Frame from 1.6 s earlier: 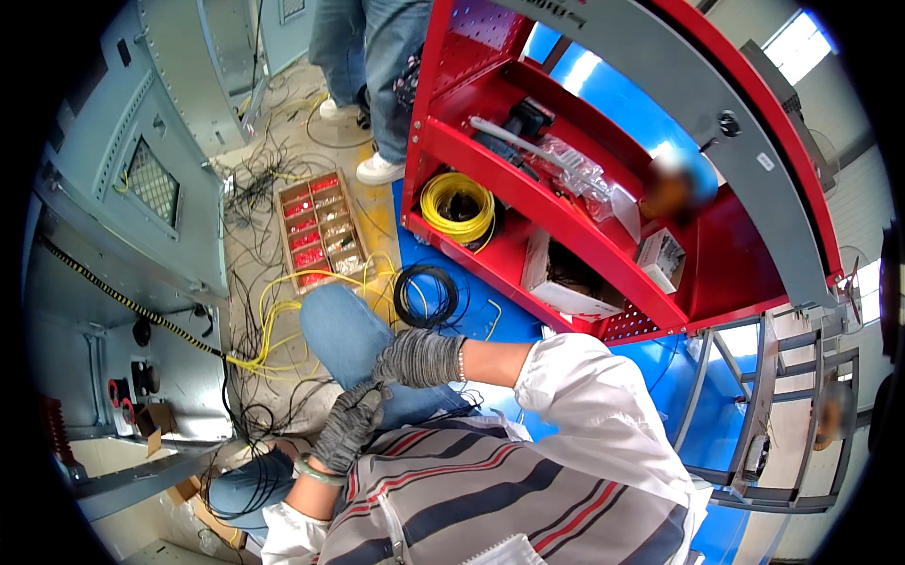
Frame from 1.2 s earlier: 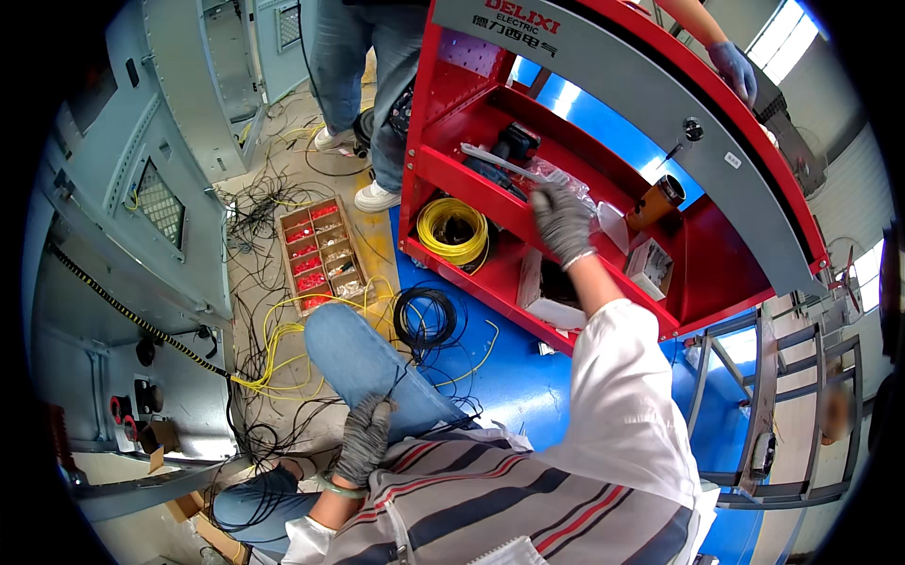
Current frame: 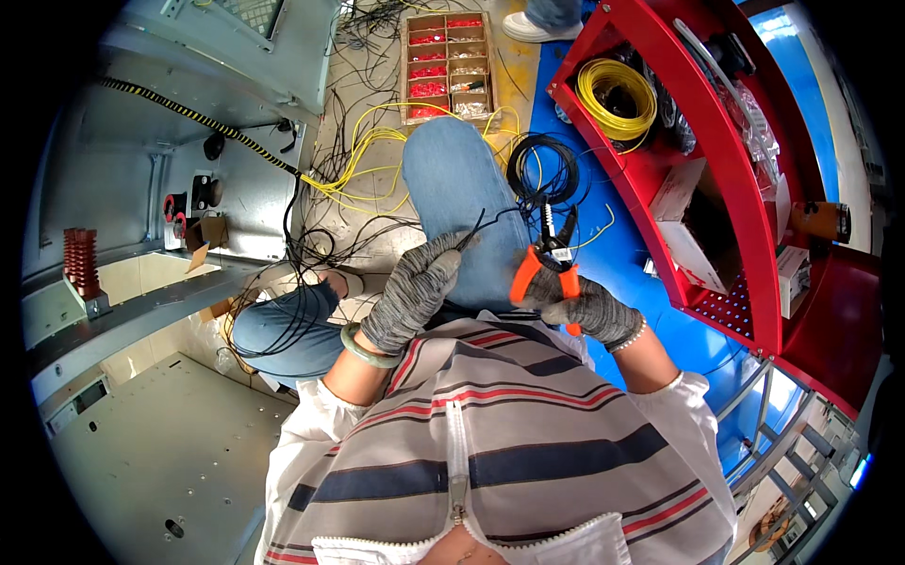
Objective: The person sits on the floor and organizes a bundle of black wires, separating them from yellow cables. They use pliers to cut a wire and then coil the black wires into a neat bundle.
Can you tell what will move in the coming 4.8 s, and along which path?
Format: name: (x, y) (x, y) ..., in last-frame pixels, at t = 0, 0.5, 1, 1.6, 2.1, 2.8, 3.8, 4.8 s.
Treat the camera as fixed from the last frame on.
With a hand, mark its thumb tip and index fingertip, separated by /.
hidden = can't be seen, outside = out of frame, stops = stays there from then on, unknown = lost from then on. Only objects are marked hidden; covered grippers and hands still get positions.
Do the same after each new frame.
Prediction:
loose black wires: (464, 242) (487, 245) (471, 215) (453, 183) (442, 174) (472, 189) hidden (484, 195)
coil of black wire: (543, 169) (543, 169) (543, 169) (543, 169) (543, 169) (541, 159) (535, 184) (573, 192)
orange-handled wire cutters: (547, 257) (521, 249) (651, 187) (766, 133) hidden hidden hidden hidden
left hand: (457, 264)/(473, 242) (473, 261)/(492, 240) (513, 194)/(525, 168) (446, 197)/(462, 190) (440, 191)/(452, 181) (457, 203)/(470, 181) (484, 246)/(509, 234) (473, 212)/(484, 190)
right hand: (548, 316)/(523, 273) (529, 302)/(498, 265) (626, 223)/(622, 193) (749, 143)/(779, 138) (532, 191)/(546, 156) (518, 178)/(525, 174) (554, 169)/(570, 155) (607, 196)/(608, 196)

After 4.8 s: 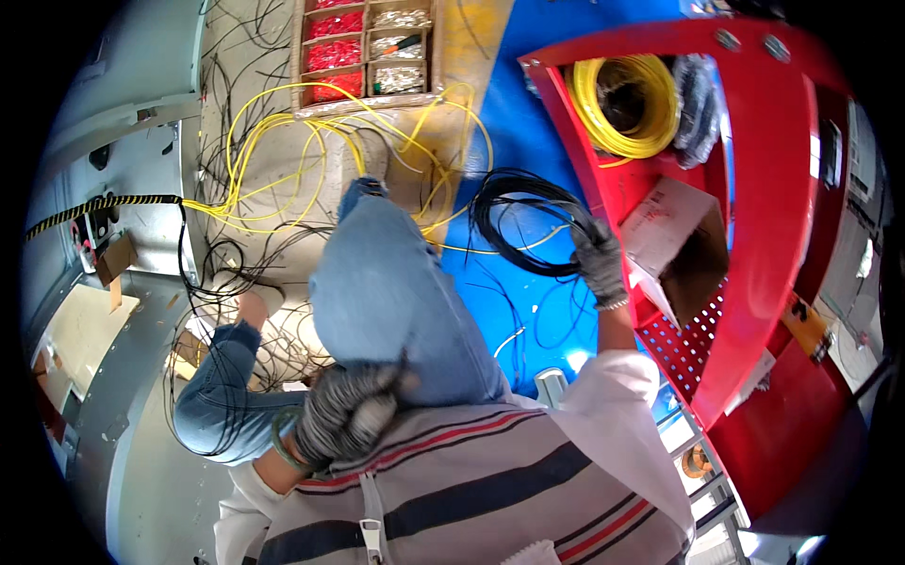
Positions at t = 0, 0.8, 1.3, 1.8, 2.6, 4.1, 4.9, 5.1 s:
loose black wires: (399, 371) (406, 350) (387, 440) (355, 533) (329, 332) hidden (262, 398) (269, 412)
coil of black wire: (530, 222) (678, 186) (679, 199) stops
left hand: (386, 404)/(399, 373) (399, 382)/(412, 345) (379, 462)/(398, 434) (319, 529)/(318, 514) (183, 421)/(180, 419) (267, 418)/(256, 408) (298, 397)/(300, 385) (331, 357)/(332, 347)
right hand: (574, 231)/(575, 227) (696, 217)/(672, 208) (392, 456)/(375, 405) outside/(530, 519) outside/(343, 535) unknown

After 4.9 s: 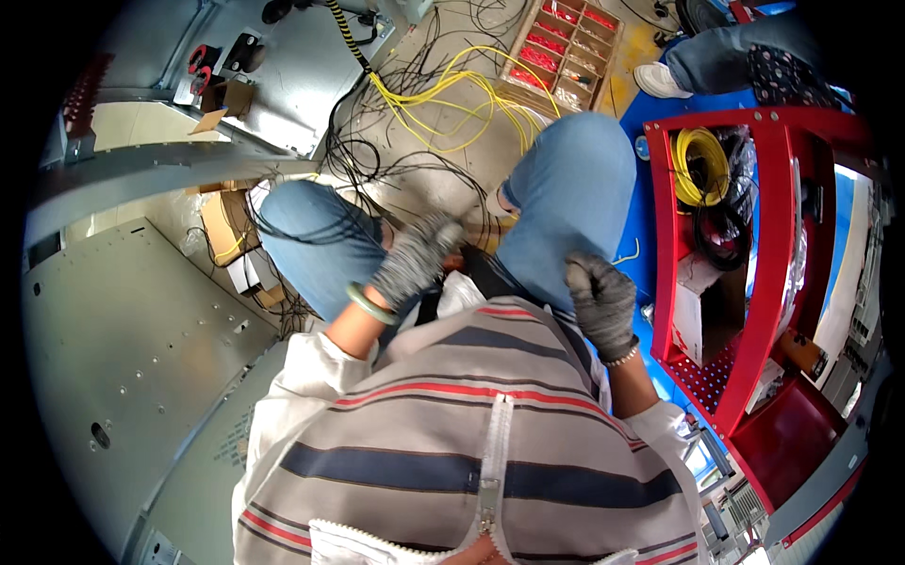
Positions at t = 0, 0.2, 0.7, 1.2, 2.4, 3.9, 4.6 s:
loose black wires: (403, 230) (427, 230) (513, 233) (647, 244) hidden hidden hidden
left hand: (452, 241)/(460, 232) (468, 245)/(469, 239) (464, 268)/(464, 266) (500, 157)/(492, 162) unknown
right hand: (573, 271)/(572, 261) (591, 224)/(589, 221) (595, 185)/(594, 196) (802, 200)/(790, 205) (812, 495)/(809, 498) (820, 470)/(814, 472) unknown

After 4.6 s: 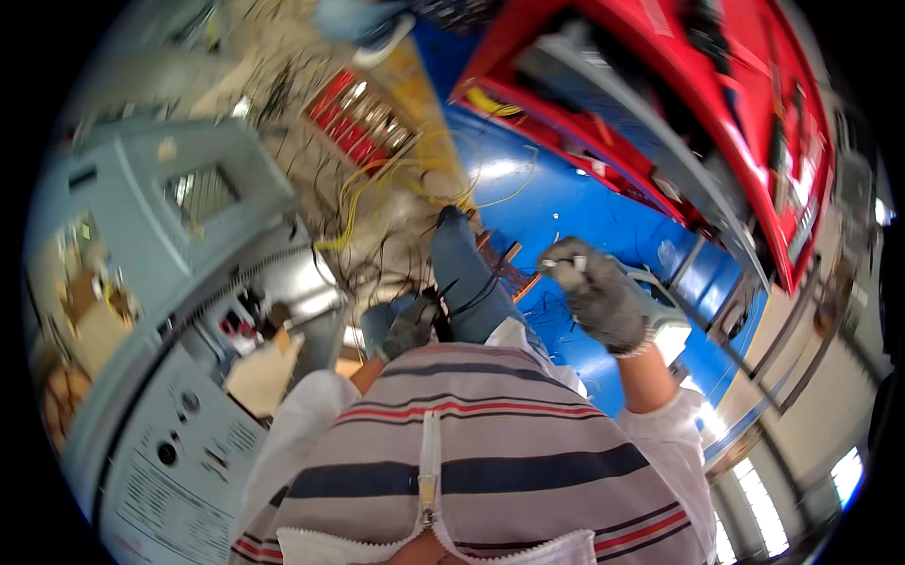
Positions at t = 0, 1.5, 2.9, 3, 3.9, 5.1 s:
small white wire sleeves: (561, 263) (436, 268) (442, 290) (447, 291) (442, 261) (447, 278)
right hand: (559, 268)/(548, 263) (432, 279)/(427, 275) (435, 304)/(437, 299) (436, 302)/(437, 296) (440, 278)/(436, 271) (435, 289)/(429, 282)

